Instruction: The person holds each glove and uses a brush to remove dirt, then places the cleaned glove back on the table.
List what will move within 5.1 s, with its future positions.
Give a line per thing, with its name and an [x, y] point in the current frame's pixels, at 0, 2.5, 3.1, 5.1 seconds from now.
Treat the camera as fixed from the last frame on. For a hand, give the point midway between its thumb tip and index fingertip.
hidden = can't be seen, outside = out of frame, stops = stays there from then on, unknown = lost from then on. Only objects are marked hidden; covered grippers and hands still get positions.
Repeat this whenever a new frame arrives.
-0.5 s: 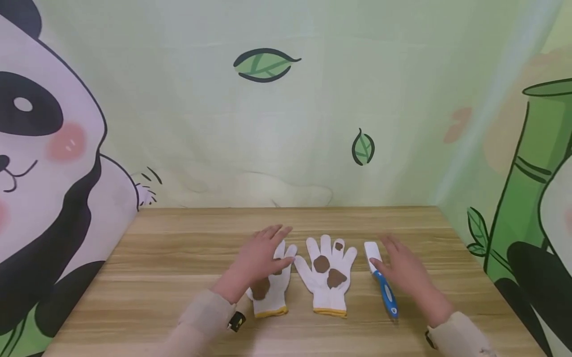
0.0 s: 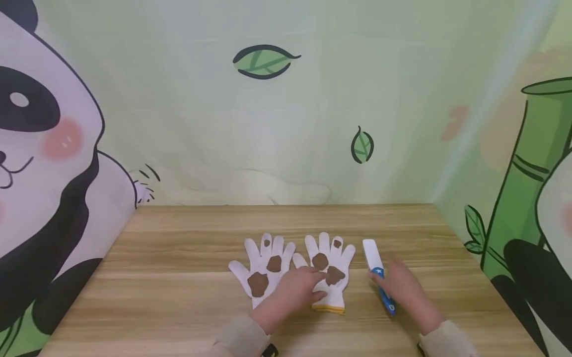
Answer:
white brush with blue handle: [379, 275] [371, 253] [368, 255] [370, 250]
left hand: [320, 277] [336, 266] stops
right hand: [369, 258] [364, 249] [360, 251] [364, 246]

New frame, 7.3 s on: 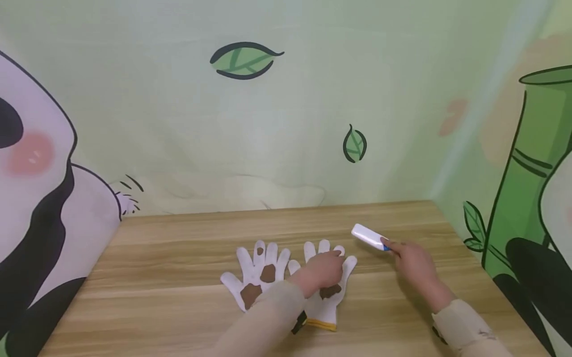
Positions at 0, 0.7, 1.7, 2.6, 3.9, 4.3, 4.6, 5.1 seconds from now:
white brush with blue handle: [383, 245] [374, 257] [355, 290] [356, 288] [368, 281] [367, 280] [367, 283] [356, 298]
left hand: [332, 261] [306, 273] [319, 308] [322, 312] stops
right hand: [375, 241] [365, 252] [349, 284] [351, 285] [358, 282] [357, 282] [358, 283] [353, 287]

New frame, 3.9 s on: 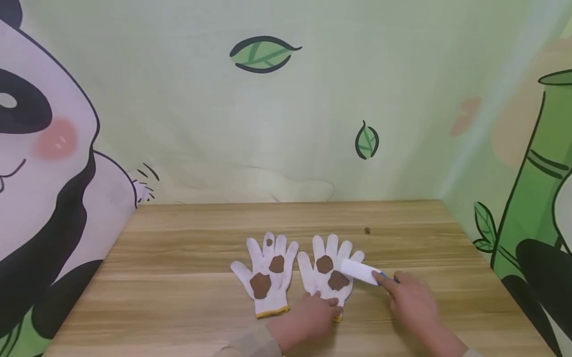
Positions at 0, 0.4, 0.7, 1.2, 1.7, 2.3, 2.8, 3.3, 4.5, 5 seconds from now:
white brush with blue handle: [375, 276] [375, 275] [374, 278] [363, 292] [374, 273] [361, 283] [359, 293] [363, 291] [377, 275] [383, 269]

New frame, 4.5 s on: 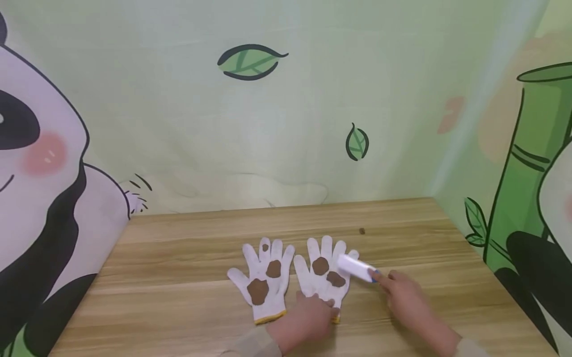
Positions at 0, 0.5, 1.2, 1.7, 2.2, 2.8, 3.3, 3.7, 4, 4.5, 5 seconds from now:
white brush with blue handle: [373, 275] [379, 268] [366, 282] [369, 274] [363, 277] [364, 281] [378, 265] [365, 290] [368, 276] [362, 289] [365, 284]
right hand: [367, 271] [368, 272] [358, 276] [364, 273] [364, 278] [364, 280] [369, 267] [362, 282] stops

